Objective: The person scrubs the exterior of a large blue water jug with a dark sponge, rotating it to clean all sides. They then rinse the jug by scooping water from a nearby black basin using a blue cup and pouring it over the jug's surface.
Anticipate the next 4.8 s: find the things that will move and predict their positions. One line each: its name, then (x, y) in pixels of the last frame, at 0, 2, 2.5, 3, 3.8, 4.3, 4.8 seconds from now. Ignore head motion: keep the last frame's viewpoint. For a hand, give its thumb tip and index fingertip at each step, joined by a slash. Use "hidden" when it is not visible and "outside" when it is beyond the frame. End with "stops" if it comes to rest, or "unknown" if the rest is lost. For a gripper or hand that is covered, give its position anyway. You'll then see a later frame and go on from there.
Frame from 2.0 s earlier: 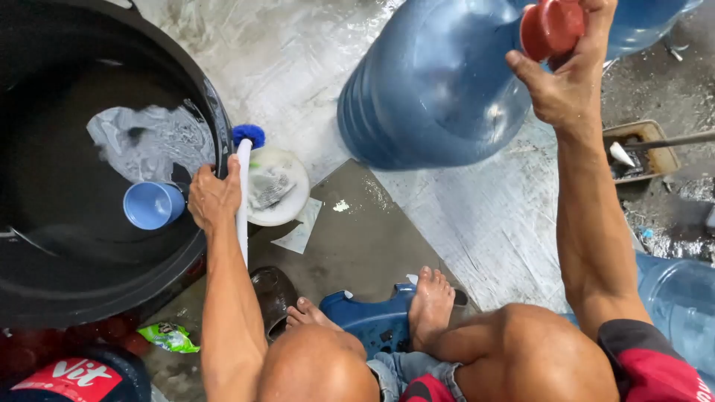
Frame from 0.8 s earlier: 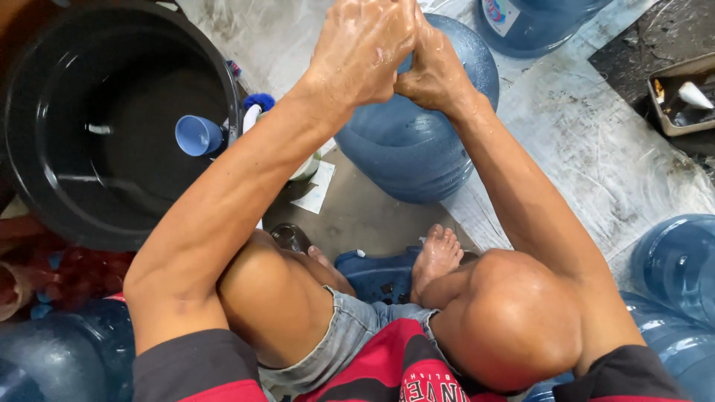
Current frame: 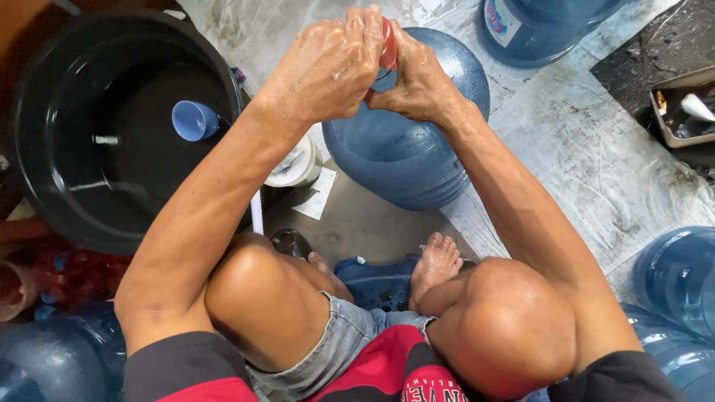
large blue water jug: (404, 125) hidden hidden hidden (459, 105) (447, 120) (474, 127)
red jug cap: (387, 45) (221, 288) hidden hidden hidden hidden (247, 272)
dark hand scrub brush: (281, 154) (281, 154) (306, 165) (303, 150) (291, 139) (264, 132) (304, 153)
left hand: (358, 71)/(372, 5) (242, 233)/(244, 226) (311, 166)/(304, 163) (299, 140)/(300, 153) (299, 143)/(286, 135) (274, 138)/(253, 122) (309, 155)/(293, 149)

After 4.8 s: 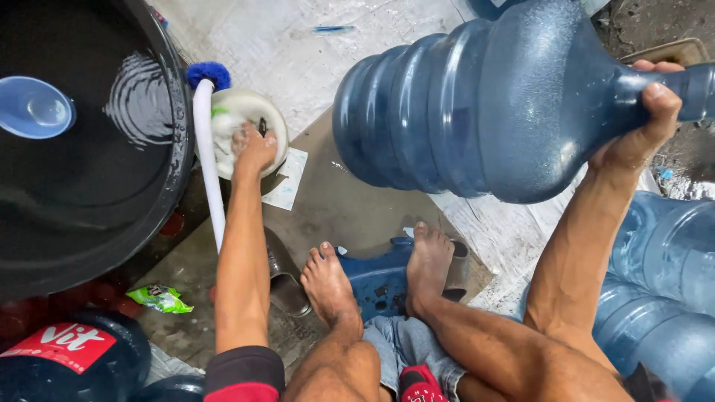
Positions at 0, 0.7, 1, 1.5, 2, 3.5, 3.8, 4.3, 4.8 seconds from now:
large blue water jug: (492, 109) (490, 103) (468, 127) (468, 122) (475, 98) (475, 107) (481, 95) (471, 108) (481, 100)
dark hand scrub brush: (260, 128) (314, 110) (460, 24) (416, 21) (452, 110) (434, 5) (441, 47) (424, 4) (405, 89)
left hand: (269, 132)/(244, 123) (323, 118)/(306, 58) (466, 59)/outside (444, 58)/outside (459, 134)/(473, 59) (451, 53)/outside (456, 87)/(437, 20) (438, 55)/outside (425, 104)/(390, 40)
right hand: (657, 89)/(662, 69) (640, 100)/(685, 78) (565, 114)/(611, 87) (572, 99)/(612, 70) (549, 81)/(586, 56) (590, 94)/(622, 69) (602, 83)/(635, 66) (574, 103)/(610, 79) (571, 87)/(608, 71)

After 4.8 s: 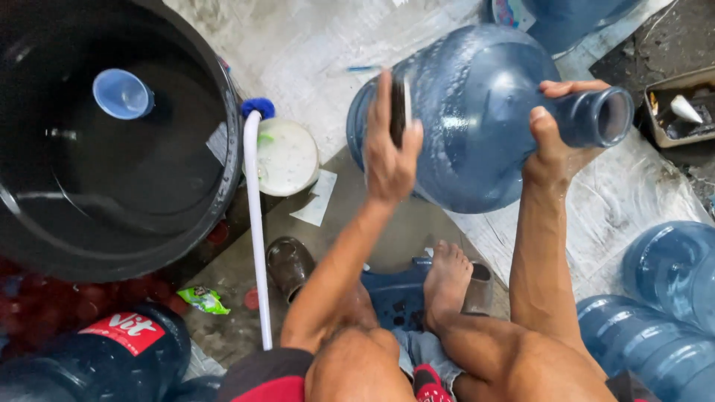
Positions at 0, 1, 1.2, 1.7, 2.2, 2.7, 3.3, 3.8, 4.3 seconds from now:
large blue water jug: (467, 117) (470, 136) (462, 135) (474, 132) (474, 116) (476, 121) (472, 118) (475, 130) (479, 127)
dark hand scrub brush: (400, 109) (427, 196) (398, 78) (424, 119) (471, 170) (486, 177) (443, 104) (425, 107) (443, 194)
left hand: (420, 122)/(388, 72) (440, 190)/(413, 149) (413, 110)/(396, 60) (436, 137)/(420, 76) (469, 184)/(481, 135) (493, 186)/(511, 136) (462, 139)/(467, 82) (439, 130)/(419, 77) (456, 197)/(433, 154)
right hand: (543, 104)/(572, 89) (568, 149)/(603, 122) (545, 155)/(579, 127) (564, 117)/(600, 106) (571, 97)/(603, 86) (570, 98)/(600, 81) (557, 91)/(591, 76) (577, 112)/(605, 94) (621, 123)/(660, 107)

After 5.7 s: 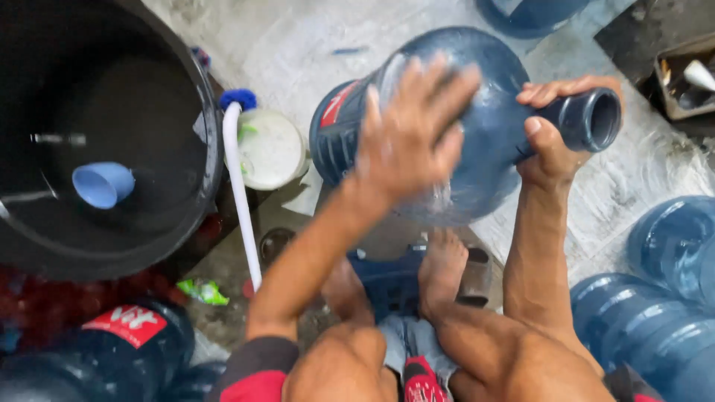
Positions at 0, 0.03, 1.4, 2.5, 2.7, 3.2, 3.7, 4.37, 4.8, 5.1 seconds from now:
large blue water jug: (447, 125) (443, 131) (454, 121) (444, 130) (447, 136) (428, 118) (444, 120) (448, 111) (445, 119) (439, 124)
dark hand scrub brush: hidden hidden (397, 165) (442, 124) (453, 143) (481, 190) (418, 180) (405, 154) (387, 139) (382, 40)
left hand: (456, 147)/(473, 90) (441, 107)/(454, 53) (413, 181)/(386, 127) (448, 135)/(456, 66) (436, 139)/(459, 70) (465, 213)/(505, 154) (429, 178)/(401, 136) (424, 167)/(394, 115) (405, 144)/(372, 93) (386, 76)/(370, 28)
right hand: (529, 123)/(568, 101) (521, 128)/(558, 106) (578, 114)/(615, 77) (557, 104)/(585, 86) (555, 95)/(580, 80) (545, 81)/(568, 69) (584, 98)/(609, 86) (565, 131)/(596, 101) (557, 124)/(586, 97) (544, 142)/(575, 114)

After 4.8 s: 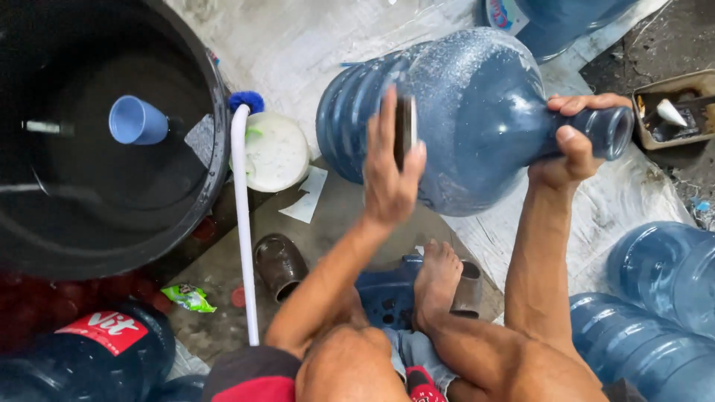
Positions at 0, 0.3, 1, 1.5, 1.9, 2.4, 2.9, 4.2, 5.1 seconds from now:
large blue water jug: (452, 121) (446, 125) (420, 104) (396, 93) (406, 101) (415, 97) (415, 97) (415, 106) (413, 89)
dark hand scrub brush: (404, 132) (408, 34) (442, 165) (368, 126) (289, 130) (276, 143) (430, 152) (452, 40) (469, 106)
left hand: (421, 138)/(395, 85) (409, 70)/(397, 22) (437, 173)/(461, 137) (386, 146)/(363, 96) (297, 134)/(277, 118) (289, 136)/(286, 119) (426, 121)/(418, 88) (457, 79)/(437, 4) (462, 77)/(449, 21)
right hand: (566, 129)/(595, 105) (553, 145)/(584, 120) (497, 93)/(525, 69) (403, 60)/(416, 28) (414, 82)/(431, 43) (505, 80)/(510, 60) (387, 183)/(462, 113) (457, 17)/outside (464, 117)/(471, 73)

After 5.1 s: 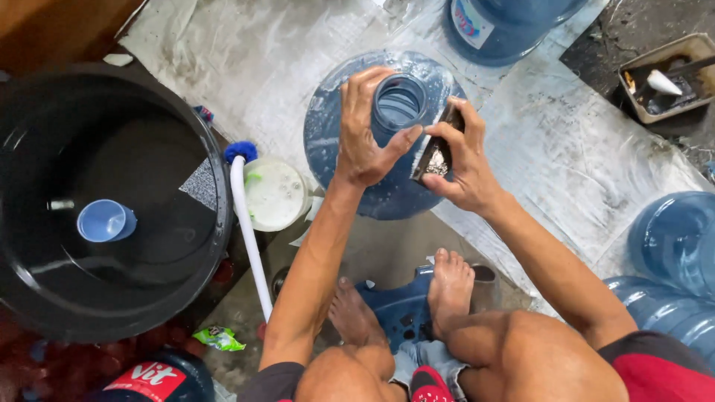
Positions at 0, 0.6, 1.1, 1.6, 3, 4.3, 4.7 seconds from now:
large blue water jug: (387, 136) (390, 145) (393, 143) (405, 139) (397, 126) (398, 134) (393, 141)
dark hand scrub brush: (439, 145) (446, 159) (436, 167) (435, 173) (471, 116) (445, 78) (457, 139)
left hand: (419, 131)/(398, 84) (432, 128)/(427, 107) (446, 123)/(407, 95) (451, 97)/(425, 80) (447, 107)/(428, 80) (433, 121)/(421, 80) (438, 118)/(434, 98)
right hand: (435, 157)/(436, 115) (413, 203)/(436, 140) (416, 194)/(435, 148) (419, 179)/(446, 134) (444, 169)/(453, 120) (434, 86)/(441, 51) (437, 164)/(458, 109)

